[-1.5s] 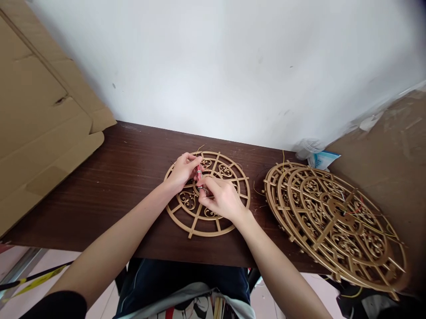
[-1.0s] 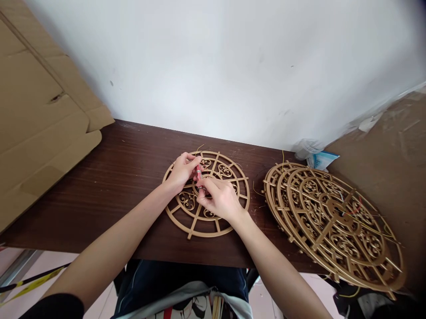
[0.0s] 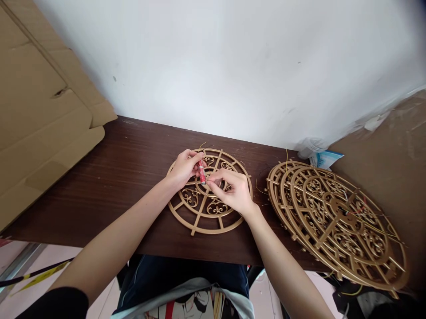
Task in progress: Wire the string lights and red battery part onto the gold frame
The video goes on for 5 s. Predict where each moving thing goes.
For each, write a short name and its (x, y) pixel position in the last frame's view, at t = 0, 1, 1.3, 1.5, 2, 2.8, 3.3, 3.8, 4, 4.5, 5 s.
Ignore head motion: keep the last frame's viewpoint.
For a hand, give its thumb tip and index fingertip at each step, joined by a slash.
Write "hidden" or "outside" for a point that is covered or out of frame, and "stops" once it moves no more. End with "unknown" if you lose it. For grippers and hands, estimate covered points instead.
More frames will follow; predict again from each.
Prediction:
red battery: (202, 173) (202, 172) (202, 173) (202, 173) (202, 174) (192, 176) (206, 171) (199, 162) stops
thin yellow string light wire: (198, 191) (198, 190) (198, 183) (198, 183) (200, 188) (216, 175) (218, 172) (214, 167) (212, 168) stops
left hand: (205, 153)/(199, 157) (205, 154)/(199, 156) (206, 153)/(198, 157) (207, 153)/(198, 157) (207, 154)/(199, 157) (210, 151)/(208, 150) (222, 179)/(218, 178) (212, 163)/(211, 166) stops
right hand: (210, 182)/(210, 185) (210, 185)/(211, 188) (209, 184)/(213, 193) (209, 184)/(212, 193) (211, 181)/(212, 192) (221, 163)/(216, 173) (229, 160)/(223, 165) (221, 172)/(217, 168) (214, 179)/(207, 179) (211, 179)/(208, 180) (209, 177)/(212, 181)

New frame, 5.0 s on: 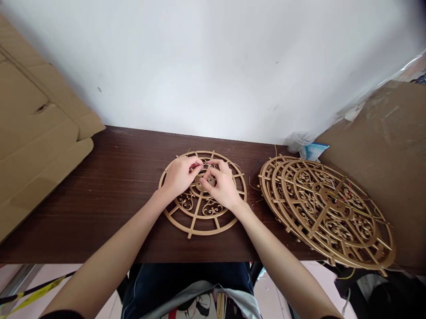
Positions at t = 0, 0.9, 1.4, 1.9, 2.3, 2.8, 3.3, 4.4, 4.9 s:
red battery: (192, 167) (192, 168) (191, 169) (193, 168) (192, 166) (187, 170) (181, 174) (190, 169) (190, 168)
thin yellow string light wire: (203, 172) (202, 177) (197, 184) (229, 155) (218, 170) (211, 173) (212, 176) (211, 197) (213, 195)
left hand: (201, 166)/(203, 168) (201, 166)/(202, 167) (201, 166)/(202, 168) (202, 165)/(202, 168) (200, 165)/(202, 163) (198, 157)/(201, 154) (199, 154)/(200, 151) (211, 166)/(210, 167) (210, 165)/(208, 166)
right hand: (202, 179)/(205, 183) (203, 179)/(207, 185) (196, 192)/(199, 195) (225, 164)/(222, 161) (220, 160)/(216, 162) (208, 168)/(206, 174) (209, 169)/(208, 175) (208, 169)/(209, 170) (209, 169)/(210, 170)

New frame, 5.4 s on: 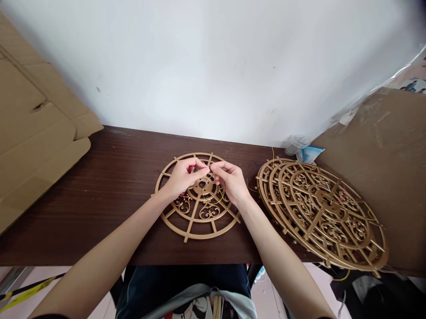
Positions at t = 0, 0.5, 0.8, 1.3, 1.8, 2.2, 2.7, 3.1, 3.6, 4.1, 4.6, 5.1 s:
red battery: (190, 169) (191, 171) (191, 171) (195, 175) (193, 188) (192, 188) (193, 188) (190, 189) (192, 170) (193, 171) (189, 172) (189, 171)
left hand: (211, 170)/(207, 172) (214, 173)/(209, 176) (211, 172)/(209, 172) (201, 161)/(200, 152) (214, 173)/(212, 165) (214, 173)/(213, 164) (215, 173)/(213, 168) (213, 173)/(214, 166) (211, 169)/(209, 168) (212, 171)/(210, 170) (210, 167)/(206, 168) (209, 166)/(207, 166)

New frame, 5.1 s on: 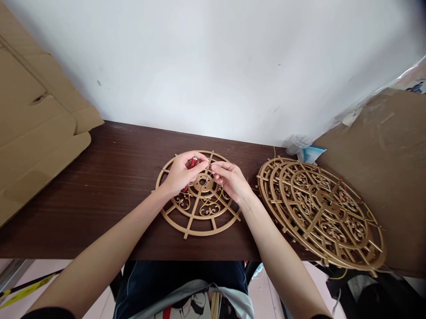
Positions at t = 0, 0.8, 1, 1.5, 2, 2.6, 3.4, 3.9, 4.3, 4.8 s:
left hand: (210, 163)/(208, 163) (205, 155)/(204, 157) (209, 162)/(207, 164) (210, 166)/(207, 167) (209, 165)/(208, 166) (211, 168)/(211, 168) (209, 166)/(208, 169) (210, 169)/(210, 170) (211, 166)/(211, 170) (209, 164)/(209, 168)

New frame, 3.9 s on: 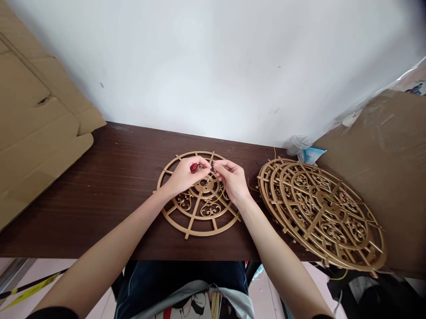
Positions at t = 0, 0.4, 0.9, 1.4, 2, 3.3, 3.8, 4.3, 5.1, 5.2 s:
left hand: (211, 170)/(211, 171) (212, 167)/(212, 170) (210, 165)/(210, 169) (209, 165)/(208, 169) (209, 164)/(208, 169) (207, 163)/(207, 169) (205, 164)/(204, 171) (202, 160)/(204, 165) (204, 164)/(208, 165) (205, 164)/(209, 165)

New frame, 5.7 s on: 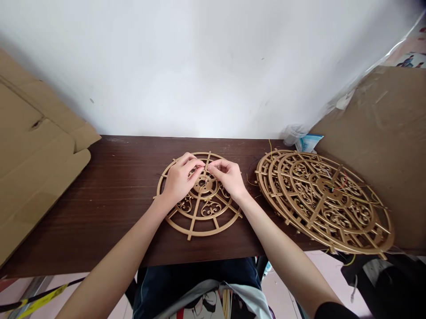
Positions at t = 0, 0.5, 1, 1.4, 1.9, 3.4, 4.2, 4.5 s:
left hand: (203, 168)/(205, 168) (204, 168)/(205, 169) (201, 168)/(202, 171) (201, 167)/(200, 172) (201, 166)/(200, 172) (201, 167)/(199, 173) (201, 163)/(196, 176) (199, 165)/(200, 169)
right hand: (207, 166)/(207, 169) (206, 167)/(206, 171) (205, 169)/(205, 172) (204, 169)/(205, 171) (204, 168)/(205, 178) (206, 169)/(205, 174) (206, 169)/(202, 172) (207, 167)/(205, 169)

